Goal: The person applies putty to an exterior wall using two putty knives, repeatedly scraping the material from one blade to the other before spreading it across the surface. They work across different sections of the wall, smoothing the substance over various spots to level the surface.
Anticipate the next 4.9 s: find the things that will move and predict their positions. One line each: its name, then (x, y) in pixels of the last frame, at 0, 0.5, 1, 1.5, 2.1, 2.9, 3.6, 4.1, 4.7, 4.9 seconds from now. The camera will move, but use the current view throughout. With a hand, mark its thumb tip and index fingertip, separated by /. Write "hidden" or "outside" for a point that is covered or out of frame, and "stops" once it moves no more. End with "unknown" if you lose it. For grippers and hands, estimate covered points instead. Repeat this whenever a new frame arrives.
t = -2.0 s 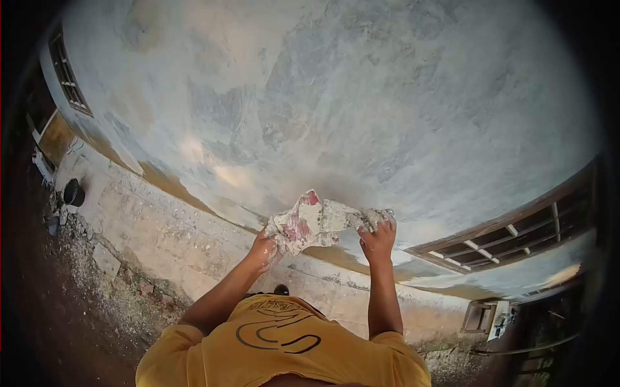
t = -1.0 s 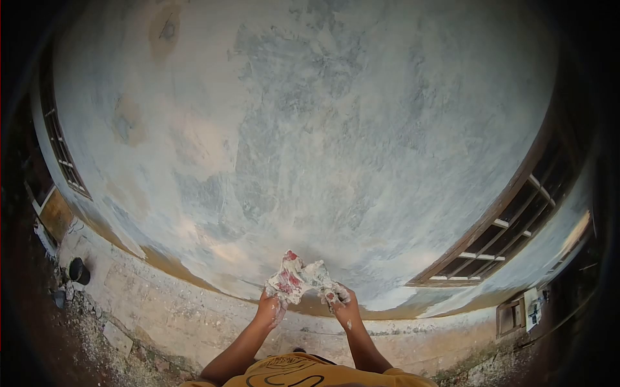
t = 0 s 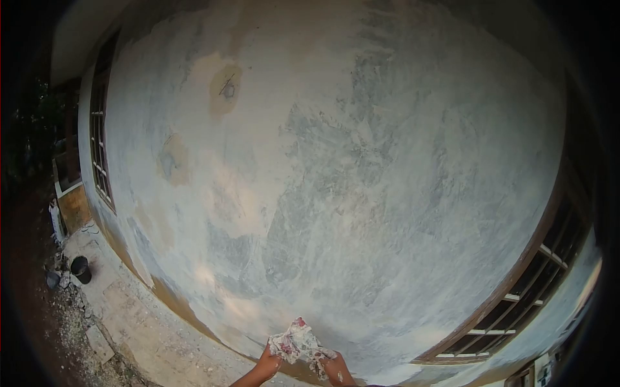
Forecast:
wide red putty knife: (291, 342) (254, 336) (230, 343) (217, 360) (187, 362) (170, 351) (174, 349) (147, 332) (146, 307) (139, 284)
narrow metal putty knife: (313, 352) (289, 339) (278, 351) (236, 361) (214, 351) (192, 352) (201, 330) (176, 340) (153, 292) (153, 276)
left hand: (281, 357)/(283, 337) (244, 349)/(246, 335) (226, 358)/(220, 344) (218, 375)/(209, 360) (187, 375)/(181, 361) (172, 366)/(163, 350) (170, 359)/(167, 346) (149, 348)/(142, 335) (140, 321)/(139, 310) (133, 293)/(135, 284)
right hand: (316, 355)/(311, 352) (295, 349)/(289, 345) (285, 360)/(281, 355) (244, 367)/(239, 364) (222, 356)/(218, 356) (198, 358)/(194, 356) (220, 335)/(207, 332) (188, 345)/(181, 341) (158, 296)/(155, 287) (160, 281)/(153, 277)

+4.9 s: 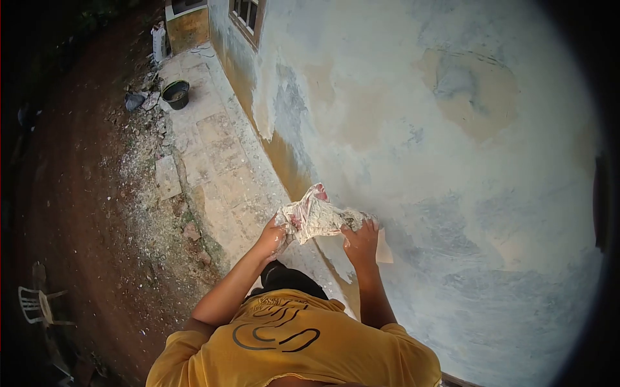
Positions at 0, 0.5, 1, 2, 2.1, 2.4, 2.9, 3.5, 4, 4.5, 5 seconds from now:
wide red putty knife: (306, 214) (303, 142) (273, 102) (244, 89) (245, 87) (245, 94) (237, 67) (239, 72) (232, 94) (221, 88) (227, 100)
narrow metal putty knife: (342, 220) (351, 161) (284, 120) (266, 98) (250, 104) (244, 95) (233, 67) (247, 80) (262, 106) (257, 105) (268, 102)
left hand: (291, 227)/(296, 209) (286, 153)/(291, 138) (257, 110)/(269, 98) (228, 94)/(237, 87) (228, 94)/(237, 87) (230, 98)/(242, 90) (225, 67)/(237, 66) (227, 71)/(238, 71) (218, 96)/(227, 93) (208, 89)/(220, 86) (212, 102)/(222, 99)
right hand: (349, 233)/(343, 224) (350, 176)/(356, 167) (286, 124)/(290, 118) (260, 108)/(266, 102) (250, 112)/(256, 106) (243, 97)/(249, 96) (227, 73)/(230, 67) (239, 85)/(244, 84) (251, 106)/(261, 107) (249, 110)/(261, 108) (259, 108)/(268, 106)

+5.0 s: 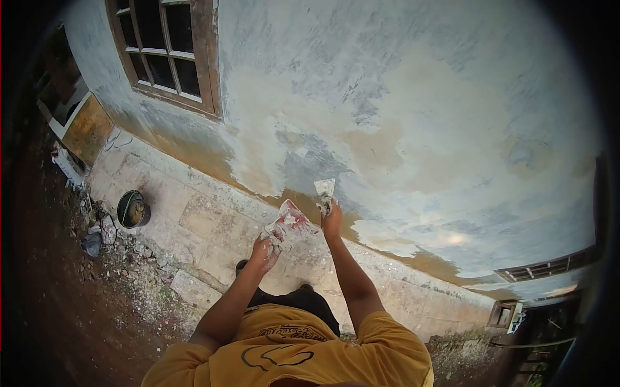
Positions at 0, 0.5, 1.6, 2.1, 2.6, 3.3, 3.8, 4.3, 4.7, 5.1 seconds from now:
wide red putty knife: (288, 225) (330, 251) (321, 256) (321, 251) (323, 250) (327, 246) (342, 230) (353, 236) (348, 242) (342, 243)
narrow metal putty knife: (325, 194) (334, 209) (320, 173) (318, 171) (323, 170) (354, 198) (387, 242) (385, 254) (371, 248) (379, 240)
left hand: (274, 240)/(278, 228) (324, 267)/(321, 255) (318, 272)/(313, 262) (317, 271)/(312, 258) (318, 266)/(313, 254) (321, 265)/(317, 250) (337, 251)/(333, 234) (344, 257)/(343, 238) (340, 263)/(338, 243) (335, 264)/(332, 244)
right hand: (321, 206)/(328, 199) (337, 222)/(340, 211) (326, 187)/(325, 178) (322, 185)/(322, 176) (328, 183)/(328, 175) (354, 208)/(353, 201) (388, 257)/(395, 237) (390, 271)/(394, 252) (376, 266)/(381, 245) (382, 253)/(379, 238)

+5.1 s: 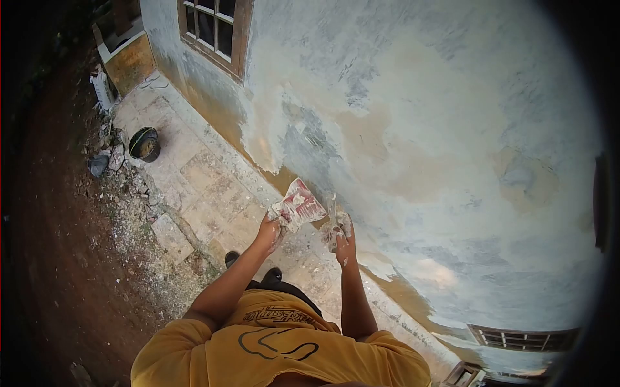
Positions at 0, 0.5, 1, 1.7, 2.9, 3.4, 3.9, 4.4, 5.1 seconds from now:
wide red putty knife: (296, 206) (279, 209) (268, 209) (277, 206) (298, 196) (304, 212) (295, 224) (293, 209) (313, 220)
narrow metal putty knife: (334, 218) (309, 172) (311, 153) (327, 156) (322, 219) (322, 223) (327, 221) (358, 214) (337, 235)
left hand: (281, 224)/(286, 204) (270, 223)/(268, 210) (259, 224)/(258, 212) (269, 221)/(268, 209) (284, 220)/(288, 199) (291, 234)/(295, 212) (273, 228)/(282, 217) (271, 222)/(277, 207) (296, 236)/(300, 215)
right hand: (333, 231)/(336, 216) (314, 176)/(308, 173) (309, 159)/(310, 160) (325, 162)/(327, 163) (329, 241)/(334, 231) (323, 240)/(327, 227) (345, 227)/(342, 218) (363, 234)/(367, 223) (339, 254)/(345, 246)

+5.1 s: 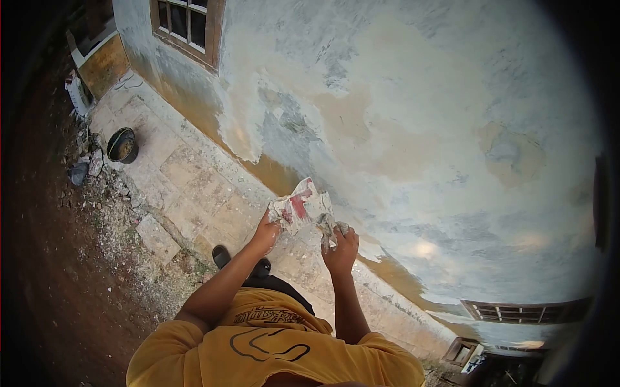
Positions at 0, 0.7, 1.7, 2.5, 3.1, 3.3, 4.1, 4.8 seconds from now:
wide red putty knife: (297, 205) (274, 197) (236, 203) (245, 201) (251, 202) (255, 199) (287, 182) (333, 195)
narrow metal putty knife: (324, 219) (316, 193) (276, 140) (288, 139) (294, 133) (303, 138) (349, 194) (357, 234)
left hand: (281, 223)/(284, 202) (258, 214)/(259, 197) (227, 219)/(225, 203) (235, 216)/(233, 201) (240, 215)/(238, 200) (243, 215)/(242, 199) (270, 200)/(271, 181) (312, 214)/(318, 193)
right hand: (327, 238)/(333, 229) (310, 206)/(317, 192) (272, 146)/(273, 142) (286, 149)/(290, 143) (293, 146)/(299, 139) (302, 149)/(308, 144) (350, 206)/(350, 199) (363, 260)/(363, 252)

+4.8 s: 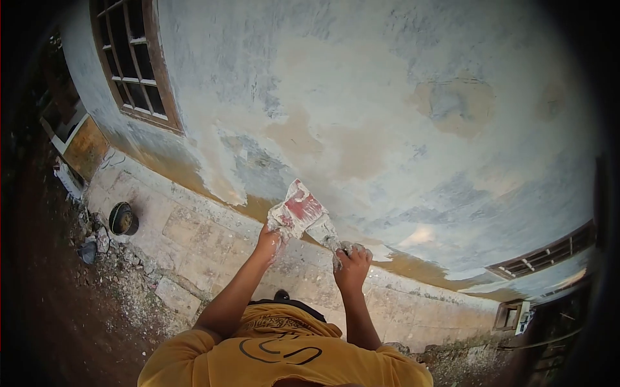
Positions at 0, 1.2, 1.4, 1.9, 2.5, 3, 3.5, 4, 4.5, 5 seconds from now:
wide red putty knife: (296, 209) (289, 218) (296, 224) (287, 222) (269, 223) (275, 227) (267, 213) (279, 221) (273, 221) (266, 217)
narrow metal putty knife: (326, 237) (313, 247) (311, 245) (299, 244) (310, 233) (324, 234) (295, 237) (312, 219) (310, 231) (319, 230)
left hand: (282, 231)/(283, 212) (282, 245)/(278, 224) (288, 252)/(284, 228) (283, 253)/(278, 229) (260, 240)/(260, 221) (262, 245)/(263, 226) (265, 243)/(255, 226) (270, 246)/(261, 227) (266, 241)/(261, 224) (262, 244)/(257, 227)
right hand: (340, 258)/(338, 251) (325, 268)/(327, 258) (319, 266)/(321, 255) (306, 263)/(306, 249) (325, 251)/(317, 240) (341, 241)/(336, 235) (307, 264)/(306, 252) (317, 245)/(321, 231) (327, 236)/(323, 231) (327, 245)/(329, 233)

